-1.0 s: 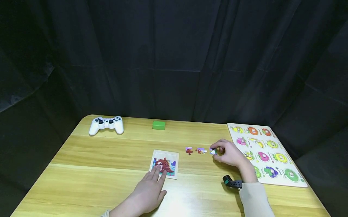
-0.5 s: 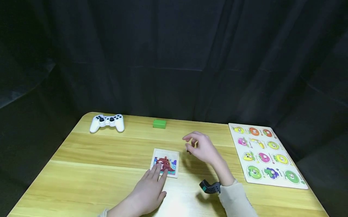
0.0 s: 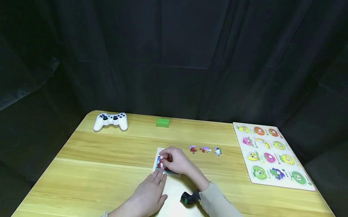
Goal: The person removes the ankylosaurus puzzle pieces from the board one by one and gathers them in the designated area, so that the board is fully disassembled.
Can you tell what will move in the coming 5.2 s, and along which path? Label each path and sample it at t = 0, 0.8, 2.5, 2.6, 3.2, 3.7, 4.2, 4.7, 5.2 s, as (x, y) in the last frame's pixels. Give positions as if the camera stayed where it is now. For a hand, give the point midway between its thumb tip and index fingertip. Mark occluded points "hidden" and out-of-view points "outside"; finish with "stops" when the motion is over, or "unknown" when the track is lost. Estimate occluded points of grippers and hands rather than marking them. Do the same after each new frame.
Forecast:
blue, red and white jigsaw piece: (160, 160) (161, 161) (162, 160) (162, 161) (166, 155) (195, 158) (195, 162) stops
right hand: (168, 156) (169, 157) (169, 157) (169, 157) (174, 152) (201, 155) (202, 158) stops

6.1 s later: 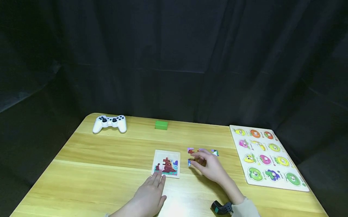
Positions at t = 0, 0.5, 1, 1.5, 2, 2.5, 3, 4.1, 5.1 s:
dark red jigsaw piece: (167, 163) (166, 163) (167, 162) (166, 163) (166, 163) (167, 162) (168, 162) (196, 157) (204, 161)
right hand: (195, 157) (173, 158) (174, 158) (174, 160) (173, 161) (174, 160) (174, 161) (203, 157) (210, 158)

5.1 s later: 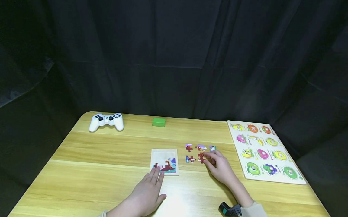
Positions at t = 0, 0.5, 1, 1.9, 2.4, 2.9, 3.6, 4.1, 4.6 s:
right hand: (208, 155) (208, 153) (177, 156) (173, 160) stops

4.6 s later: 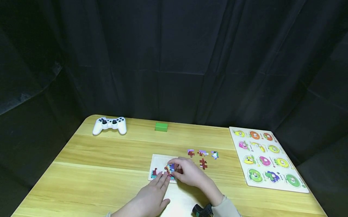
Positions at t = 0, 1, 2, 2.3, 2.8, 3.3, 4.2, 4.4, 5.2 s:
blue and purple jigsaw piece with red tab: (171, 168) (214, 165) stops
right hand: (177, 166) (219, 162) (221, 163) (222, 162) (198, 158) (165, 165) (162, 173) stops

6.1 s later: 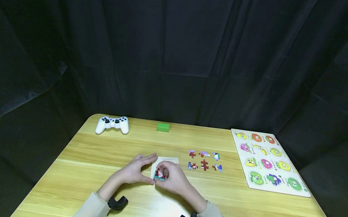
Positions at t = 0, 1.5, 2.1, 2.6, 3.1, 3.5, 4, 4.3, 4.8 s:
teal and red corner jigsaw piece: (159, 175) (155, 174) (191, 174) (192, 179) stops
right hand: (164, 172) (161, 171) (195, 171) (198, 176) (198, 178) (196, 172) (168, 175) stops

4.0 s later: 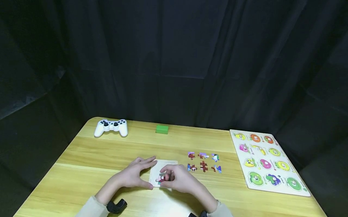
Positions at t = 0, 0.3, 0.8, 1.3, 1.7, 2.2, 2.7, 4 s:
red jigsaw piece with teal edge: (162, 180) (162, 180) (163, 180) (163, 180) (164, 181) (163, 180) (160, 182) (205, 181)
right hand: (167, 177) (166, 179) (167, 179) (168, 180) (168, 180) (167, 179) (165, 179) (208, 178)

